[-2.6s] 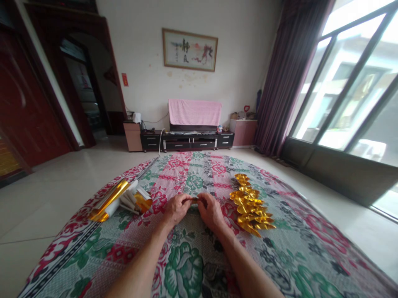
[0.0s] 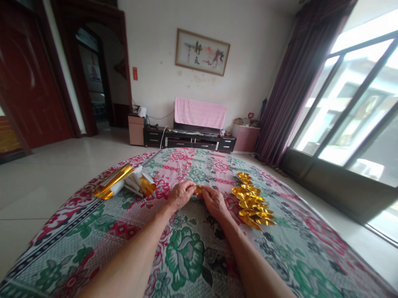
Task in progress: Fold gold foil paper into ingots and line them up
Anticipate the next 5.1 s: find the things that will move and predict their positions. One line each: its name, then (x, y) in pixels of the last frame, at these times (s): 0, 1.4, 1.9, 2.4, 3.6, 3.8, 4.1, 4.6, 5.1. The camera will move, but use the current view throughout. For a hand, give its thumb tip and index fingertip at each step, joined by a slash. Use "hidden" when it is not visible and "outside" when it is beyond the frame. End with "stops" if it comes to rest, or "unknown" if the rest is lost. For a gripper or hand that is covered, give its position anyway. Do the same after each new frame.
right hand: (203, 190)/(198, 189) (204, 189)/(198, 188) (204, 189)/(199, 194) (203, 189)/(198, 193) (202, 189)/(197, 198) (202, 190)/(198, 199) (201, 190)/(199, 200) (201, 192)/(198, 203) (204, 187)/(198, 193)

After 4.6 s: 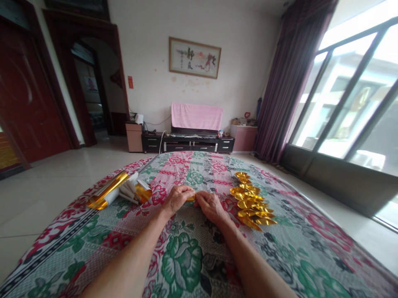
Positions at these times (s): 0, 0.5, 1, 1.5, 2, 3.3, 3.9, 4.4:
small folded gold foil paper: (192, 198) (196, 190) (195, 191) (197, 195) (196, 196) (196, 194) (196, 192) (197, 189)
right hand: (198, 195)/(196, 206) (200, 189)/(195, 196) (199, 193)/(194, 192) (200, 192)/(195, 196) (200, 193)/(197, 199) (200, 192)/(199, 199) (200, 192)/(196, 193) (199, 194)/(196, 190)

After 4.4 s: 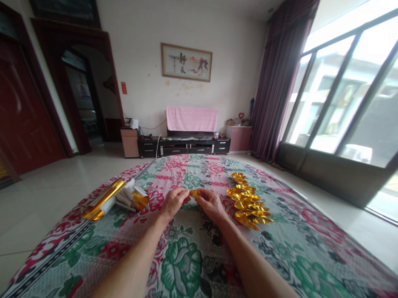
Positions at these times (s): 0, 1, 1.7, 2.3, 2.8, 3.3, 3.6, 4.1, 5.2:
left hand: (189, 191)/(190, 197) (193, 198)/(192, 200) (192, 196)/(192, 199) (194, 197)/(192, 201) (193, 196)/(192, 199) (190, 192)/(191, 199) (190, 193)/(192, 200) (190, 195)/(190, 198) (191, 198)/(191, 202)
right hand: (196, 197)/(193, 193) (195, 198)/(193, 194) (195, 198)/(196, 202) (195, 199)/(200, 205) (197, 199)/(200, 205) (198, 199)/(202, 205) (198, 199)/(202, 205) (196, 197)/(202, 204) (199, 193)/(194, 198)

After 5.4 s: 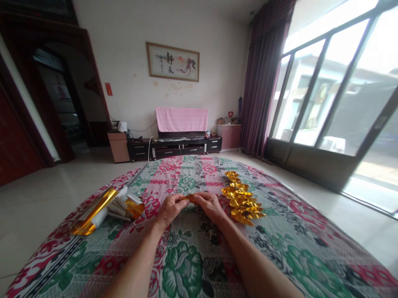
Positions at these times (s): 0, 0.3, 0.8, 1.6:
right hand: (194, 196)/(191, 202) (194, 197)/(192, 203) (197, 191)/(191, 198) (191, 201)/(189, 190)

